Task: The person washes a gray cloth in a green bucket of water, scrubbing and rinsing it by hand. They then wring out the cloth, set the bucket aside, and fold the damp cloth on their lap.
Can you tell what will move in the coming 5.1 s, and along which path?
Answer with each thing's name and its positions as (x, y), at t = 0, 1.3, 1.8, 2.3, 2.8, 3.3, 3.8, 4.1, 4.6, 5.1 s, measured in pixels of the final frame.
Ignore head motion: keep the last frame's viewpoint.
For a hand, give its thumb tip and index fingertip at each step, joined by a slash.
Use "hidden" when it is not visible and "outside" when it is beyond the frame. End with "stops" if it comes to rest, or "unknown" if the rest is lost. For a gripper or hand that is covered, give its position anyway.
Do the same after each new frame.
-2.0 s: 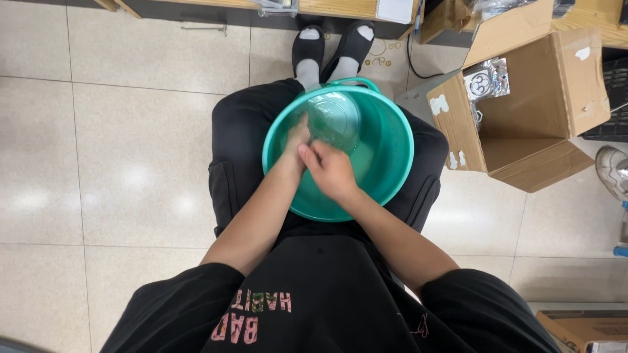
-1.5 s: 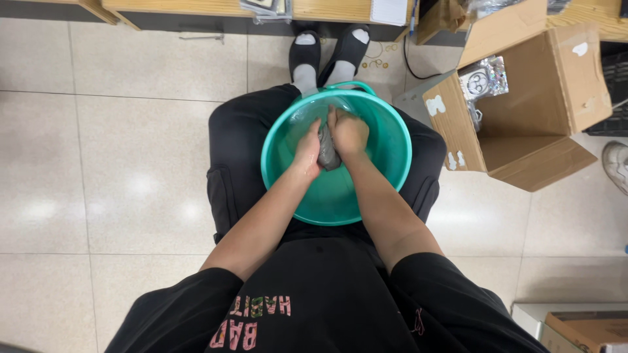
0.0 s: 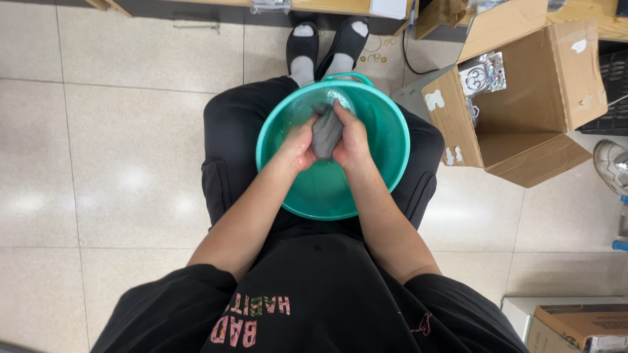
gray cloth: (326, 132) hidden hidden (328, 113) (336, 130) hidden hidden hidden (335, 132) (337, 115)
left hand: (322, 116)/(325, 126) (380, 199)/(352, 189) (370, 181)/(355, 179) (329, 160)/(339, 157) (302, 98)/(320, 104) (392, 223)/(354, 213) (378, 210)/(345, 201) (374, 203)/(344, 188) (351, 177)/(341, 171) (337, 103)/(340, 102)
right hand: (336, 102)/(336, 114) (311, 148)/(301, 144) (311, 154)/(312, 147) (308, 115)/(313, 112) (381, 100)/(379, 96) (312, 137)/(315, 139) (310, 153)/(311, 154) (304, 134)/(308, 134) (337, 127)/(340, 125) (358, 121)/(355, 113)

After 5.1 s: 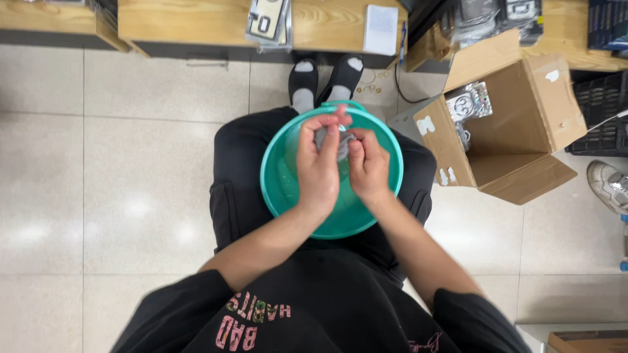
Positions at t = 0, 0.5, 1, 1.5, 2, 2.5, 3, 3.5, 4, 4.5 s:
green plastic bucket: (332, 171) (332, 171) (332, 171) (332, 171) (332, 171) (332, 171) (319, 157) (180, 71) (118, 89) (117, 90)
gray cloth: (337, 143) (343, 144) (350, 144) (356, 144) (334, 175) (372, 172) (412, 191) (480, 190) (452, 182) (505, 194)
left hand: (336, 133)/(338, 132) (387, 274)/(348, 246) (352, 240)/(325, 225) (363, 165)/(364, 135) (341, 169)/(329, 175) (326, 168)/(311, 145) (277, 130)/(270, 135) (135, 115)/(140, 108) (140, 127)/(141, 123) (146, 130)/(151, 131)
right hand: (356, 148)/(353, 142) (335, 175)/(346, 199) (315, 184)/(330, 198) (367, 138)/(358, 149) (338, 192)/(341, 169) (411, 156)/(393, 159) (468, 182)/(445, 170) (545, 198)/(532, 172) (515, 181)/(500, 164) (524, 181)/(521, 165)

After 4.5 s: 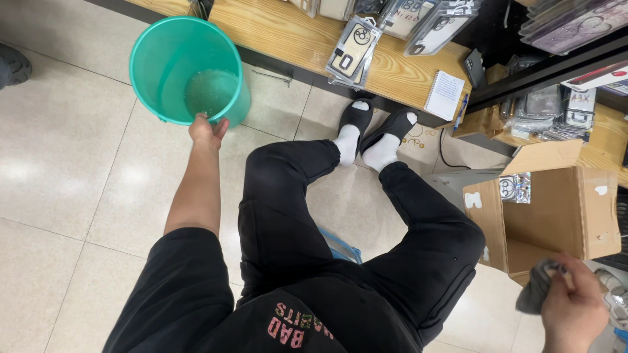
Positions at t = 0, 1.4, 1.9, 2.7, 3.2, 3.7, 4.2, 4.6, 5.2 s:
gray cloth: (539, 285) outside (401, 224) (424, 198) (392, 212) (409, 174) (383, 154) (378, 156) (390, 158)
left hand: (206, 120)/(207, 121) (353, 263)/(349, 258) (389, 226)/(387, 220) (395, 203)/(401, 199) (349, 205)/(354, 195) (346, 142)/(336, 159) (339, 137)/(340, 139) (385, 154)/(384, 155) (395, 152)/(396, 152)
right hand: (561, 279)/(562, 262) (496, 346)/(505, 321) (411, 225)/(425, 199) (431, 224)/(449, 186) (438, 232)/(444, 226) (473, 205)/(483, 195) (441, 157)/(445, 157) (388, 154)/(395, 151) (394, 156)/(395, 153)

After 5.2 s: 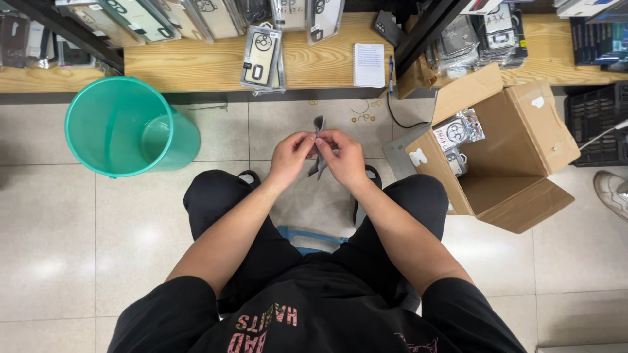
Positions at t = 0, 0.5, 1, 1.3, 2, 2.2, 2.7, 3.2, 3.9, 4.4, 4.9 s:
gray cloth: (318, 149) (308, 141) (309, 175) (318, 149) (323, 156) (326, 149) (421, 147) (434, 254) (407, 232) (410, 235) (410, 237)
left hand: (320, 142)/(323, 141) (304, 151)/(307, 150) (303, 158)/(307, 160) (296, 145)/(298, 144) (302, 144)/(300, 143) (303, 143)/(301, 144) (383, 140)/(383, 140) (396, 305)/(395, 300) (384, 207)/(385, 204) (387, 210)/(385, 203) (391, 210)/(390, 198)
right hand: (319, 146)/(320, 142) (322, 160)/(319, 139) (325, 177)/(327, 169) (344, 150)/(344, 145) (358, 142)/(363, 138) (358, 143)/(362, 138) (471, 137)/(486, 133) (473, 333)/(477, 326) (446, 225)/(450, 219) stops

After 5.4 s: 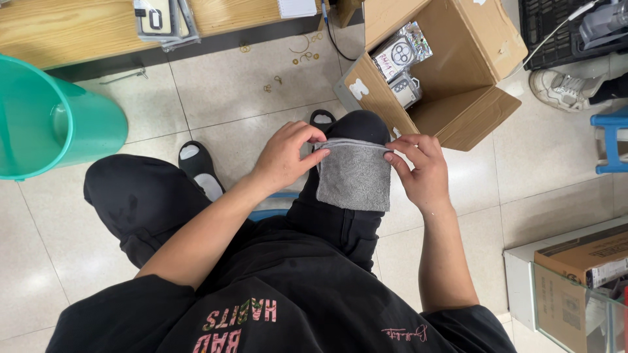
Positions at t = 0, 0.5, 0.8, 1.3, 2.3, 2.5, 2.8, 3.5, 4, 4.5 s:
gray cloth: (353, 176) (352, 176) (354, 177) (355, 178) (362, 174) (353, 193) (361, 185) (349, 190) (347, 190) (299, 191)
left hand: (328, 158)/(325, 148) (329, 154)/(329, 145) (334, 153)/(334, 145) (338, 156)/(338, 144) (331, 201)/(341, 193) (322, 223)/(326, 220) (338, 195)/(340, 183) (321, 185)/(318, 179) (318, 181)/(298, 161) (312, 219)/(304, 181)
right hand: (388, 160)/(389, 152) (386, 161)/(387, 151) (385, 162)/(390, 154) (390, 164)/(394, 155) (401, 212)/(400, 209) (381, 232)/(379, 227) (408, 204)/(412, 197) (388, 190)/(398, 181) (372, 193)/(380, 195) (297, 201)/(294, 181)

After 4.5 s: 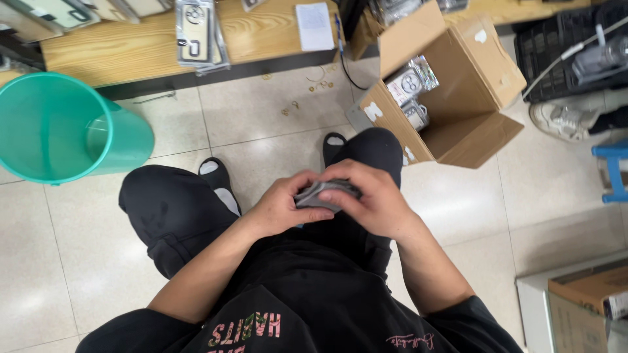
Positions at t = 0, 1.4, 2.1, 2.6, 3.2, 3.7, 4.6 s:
gray cloth: (324, 194) (265, 172) (273, 164) (290, 168) (268, 160) (275, 152) (317, 106)
left hand: (333, 222)/(326, 188) (268, 153)/(278, 146) (252, 151)/(254, 142) (275, 171)/(274, 157) (266, 156)/(271, 160) (265, 158)/(266, 149) (280, 339)/(328, 311)
right hand: (324, 201)/(322, 181) (268, 223)/(262, 217) (310, 178)/(310, 174) (314, 161)/(316, 145) (272, 182)/(268, 163) (290, 145)/(305, 136) (325, 106)/(323, 102)

